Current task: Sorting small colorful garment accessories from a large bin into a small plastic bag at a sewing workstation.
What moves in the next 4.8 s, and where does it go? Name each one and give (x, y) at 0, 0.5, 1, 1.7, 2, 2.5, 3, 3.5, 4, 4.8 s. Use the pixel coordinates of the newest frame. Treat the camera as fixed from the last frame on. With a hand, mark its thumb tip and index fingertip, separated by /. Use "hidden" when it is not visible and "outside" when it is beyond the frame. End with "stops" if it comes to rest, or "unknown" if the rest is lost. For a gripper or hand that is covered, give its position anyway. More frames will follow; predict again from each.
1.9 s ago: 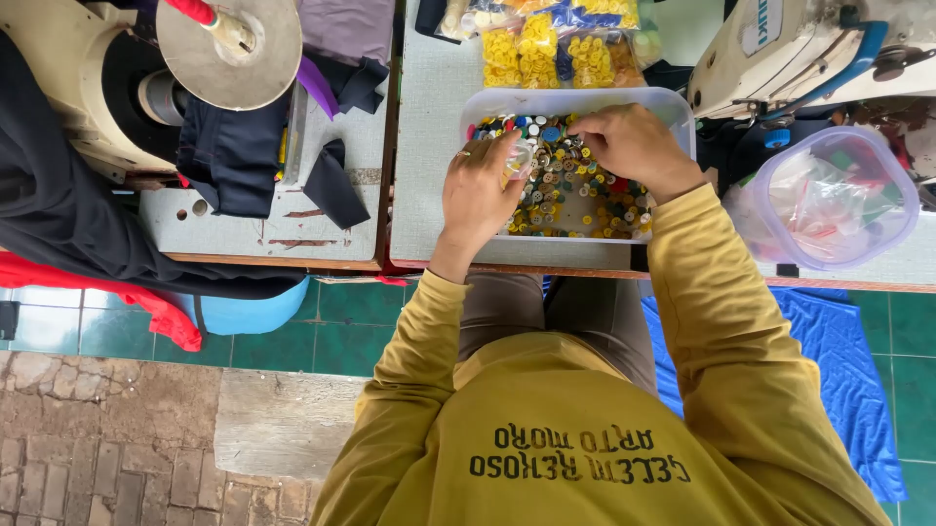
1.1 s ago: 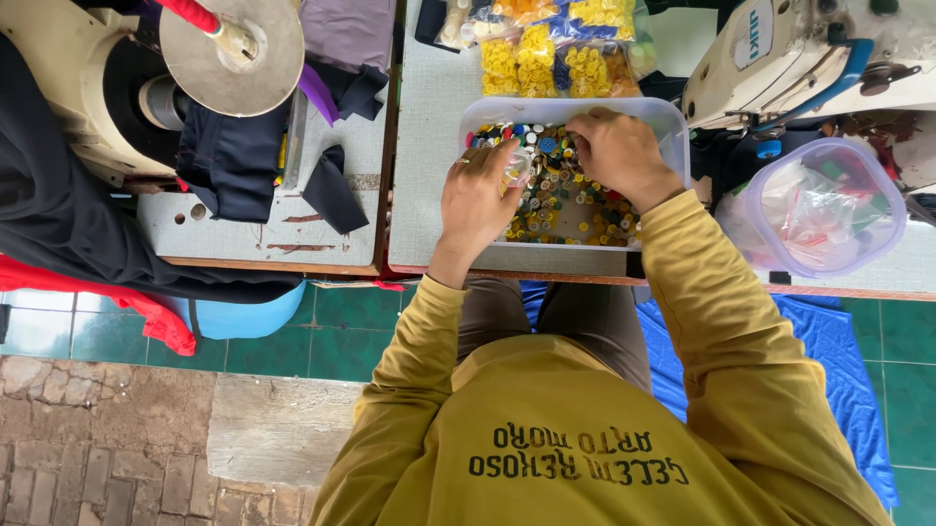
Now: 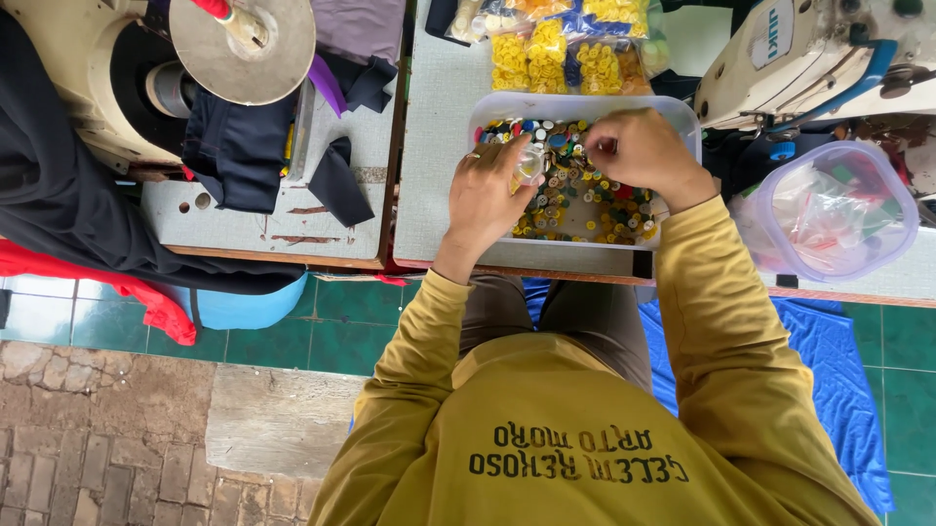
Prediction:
right hand: (588, 149)/(584, 145) (596, 149)/(592, 148) (540, 161)/(535, 156) (603, 160)/(592, 158) (593, 172)/(587, 151) (585, 174)/(587, 172) (581, 176)/(579, 175) (583, 166)/(581, 164) (563, 145)/(546, 140) (589, 159)/(588, 159)

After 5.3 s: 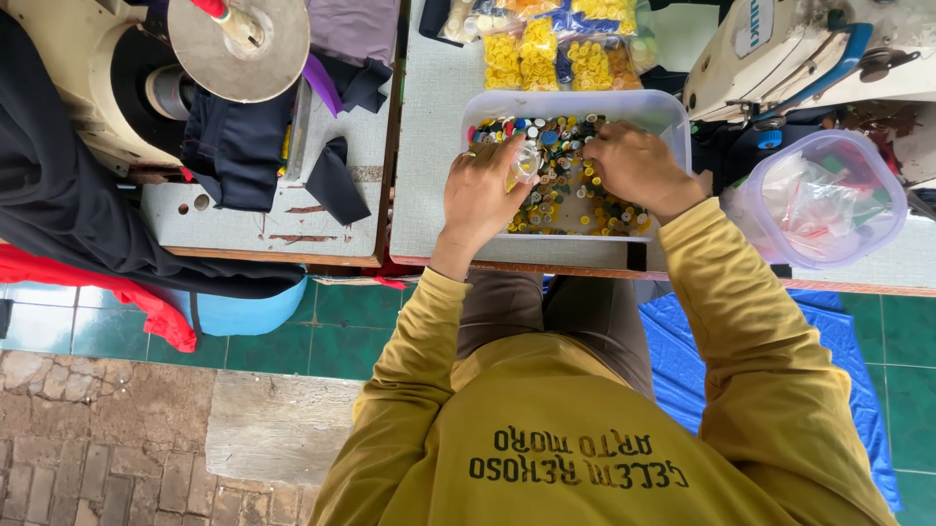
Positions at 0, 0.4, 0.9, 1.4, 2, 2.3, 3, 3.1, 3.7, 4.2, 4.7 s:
right hand: (596, 155)/(586, 157) (586, 173)/(589, 167) (571, 157)/(568, 156) (529, 166)/(520, 170) (605, 177)/(593, 171) (599, 178)/(593, 177) (538, 162)/(530, 157) (551, 144)/(536, 141) (566, 153)/(552, 140) (569, 173)/(550, 174) (569, 173)/(571, 181)

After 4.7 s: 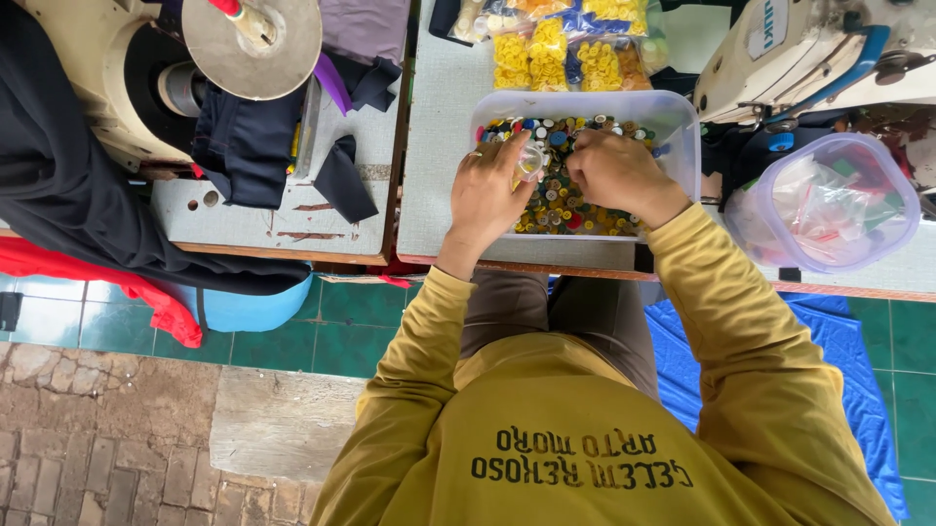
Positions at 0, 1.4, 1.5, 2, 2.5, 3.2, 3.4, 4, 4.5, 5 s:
right hand: (578, 175)/(580, 182) (564, 182)/(560, 179) (560, 194)/(556, 189) (561, 196)/(564, 194) (566, 181)/(562, 184) (573, 210)/(552, 209) (568, 213)/(548, 206) (573, 186)/(565, 186) (571, 201)/(572, 198) (577, 198)/(579, 197)

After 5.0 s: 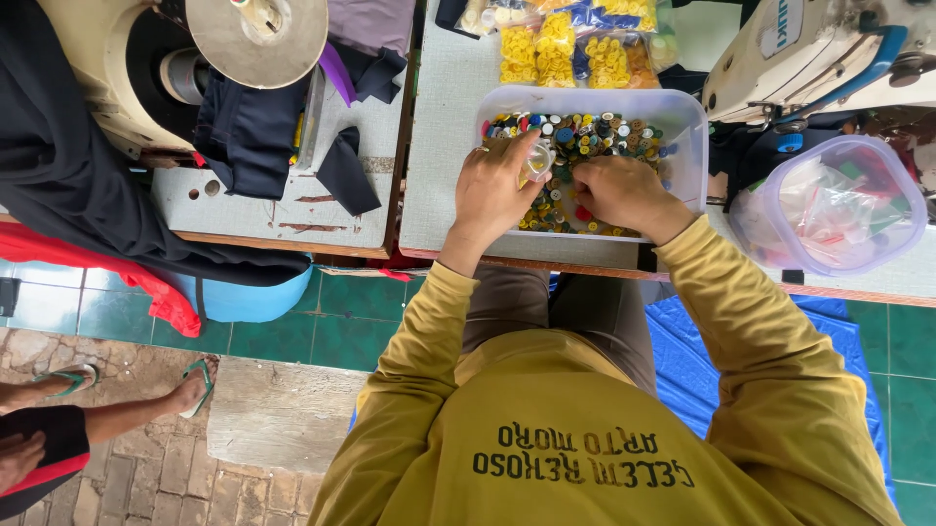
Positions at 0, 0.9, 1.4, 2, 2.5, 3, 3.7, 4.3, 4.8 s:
small clear plastic bag: (538, 159) (530, 155) (529, 153) (525, 150) (515, 146) stops
left hand: (542, 174)/(538, 134) (534, 166)/(529, 130) (533, 166)/(529, 127) (528, 160)/(524, 123) (517, 157)/(516, 117) stops
right hand: (583, 195)/(585, 195) (559, 209)/(540, 206) (557, 207)/(539, 201) (560, 186)/(539, 184) (554, 175)/(522, 177) (561, 190)/(527, 198) (525, 198)/(514, 187) (547, 198)/(543, 192) (549, 199)/(543, 193)

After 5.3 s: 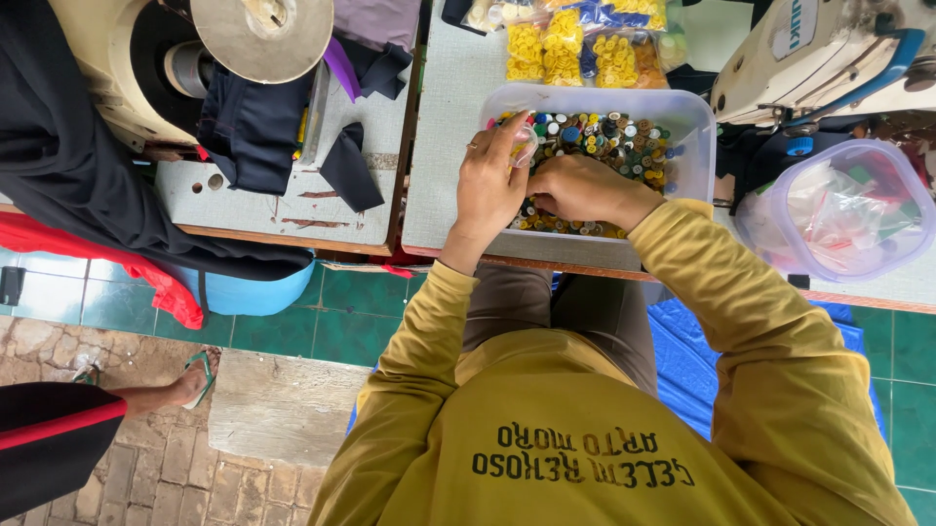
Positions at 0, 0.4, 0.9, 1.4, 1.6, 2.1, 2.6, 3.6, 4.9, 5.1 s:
left hand: (525, 151)/(526, 114) (525, 152)/(526, 116) (528, 156)/(527, 119) (530, 160)/(528, 128) (528, 157)/(526, 120) (524, 153)/(520, 115) (527, 158)/(525, 120) (536, 162)/(533, 123) stops
right hand: (533, 203)/(527, 202) (541, 202)/(539, 195) (558, 155)/(553, 153) (547, 132)/(529, 135) (565, 162)/(548, 168) (560, 194)/(557, 186) (560, 164)/(563, 161) (571, 174)/(565, 180) (588, 153)/(590, 148) (593, 150)/(594, 150)

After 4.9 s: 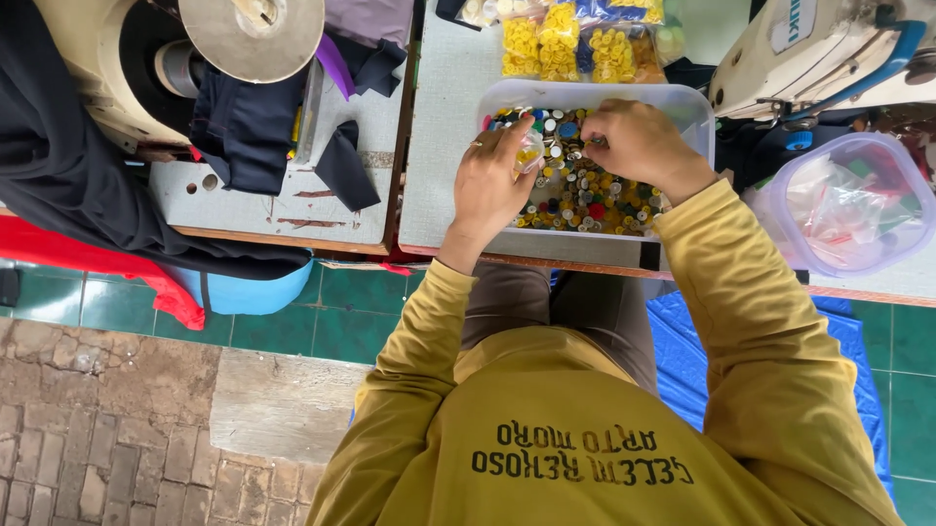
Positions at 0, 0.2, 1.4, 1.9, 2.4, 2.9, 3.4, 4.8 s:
right hand: (585, 149)/(587, 143) (590, 145)/(591, 146) (634, 162)/(629, 163) (628, 178)/(627, 181) (606, 171)/(589, 179) (595, 193)/(586, 188) (617, 153)/(608, 151) (547, 150)/(531, 159)

